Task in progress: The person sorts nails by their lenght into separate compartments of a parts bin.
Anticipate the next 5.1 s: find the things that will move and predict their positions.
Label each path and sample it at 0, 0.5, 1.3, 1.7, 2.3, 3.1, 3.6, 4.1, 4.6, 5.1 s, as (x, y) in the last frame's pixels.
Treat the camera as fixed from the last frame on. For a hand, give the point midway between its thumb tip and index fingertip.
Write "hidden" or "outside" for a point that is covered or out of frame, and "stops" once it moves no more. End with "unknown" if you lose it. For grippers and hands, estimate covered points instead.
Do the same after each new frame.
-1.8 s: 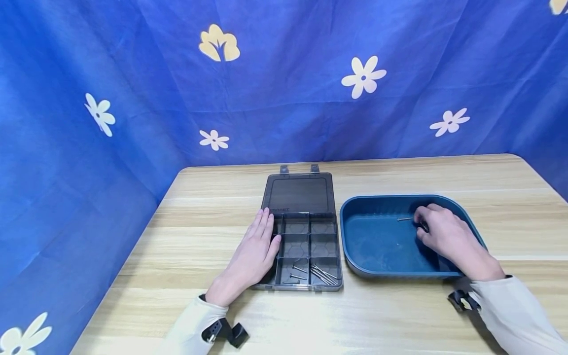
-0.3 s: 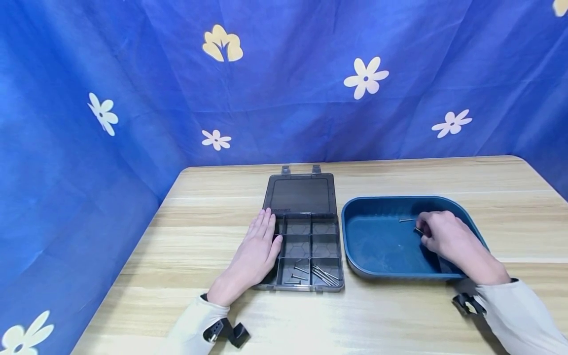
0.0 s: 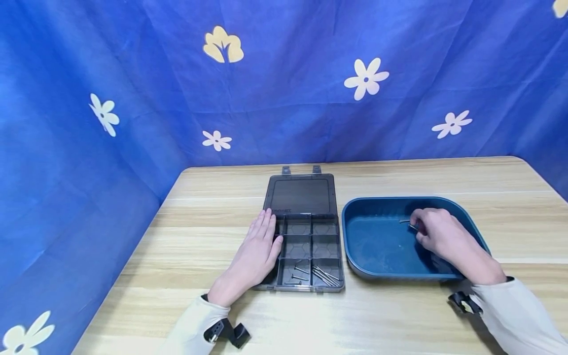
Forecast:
short silver nail: (414, 227) (407, 226) (396, 227) (389, 225) (351, 230) (301, 262) (300, 268) stops
right hand: (403, 231) (395, 228) (384, 228) (376, 226) (337, 232) (288, 262) (284, 264) (295, 247) (312, 231) (344, 221)

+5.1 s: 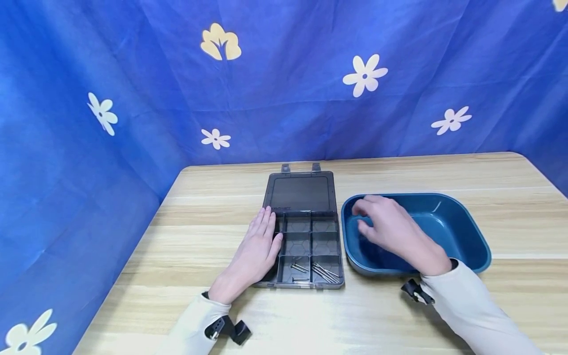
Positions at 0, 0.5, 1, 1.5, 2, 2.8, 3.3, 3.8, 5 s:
short silver nail: (405, 218) (405, 218) (405, 218) (405, 218) (404, 222) (402, 229) (400, 230) hidden hidden
right hand: (343, 219) (373, 219) (384, 224) (388, 228) (392, 232) (391, 235) (390, 236) (384, 234) (385, 237)

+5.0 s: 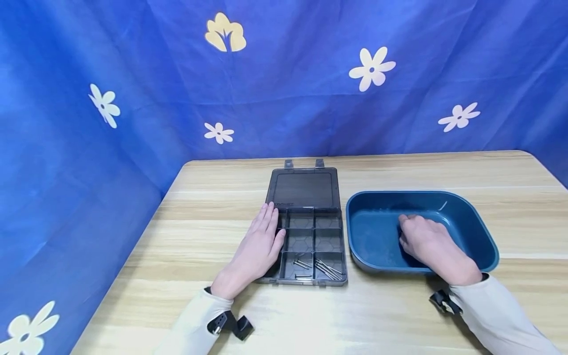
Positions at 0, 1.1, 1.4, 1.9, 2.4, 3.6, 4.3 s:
short silver nail: hidden (398, 225) (393, 220) (362, 216) (344, 222) hidden (295, 269)
right hand: (390, 235) (388, 229) (383, 223) (350, 218) (332, 225) (280, 254) (294, 245)

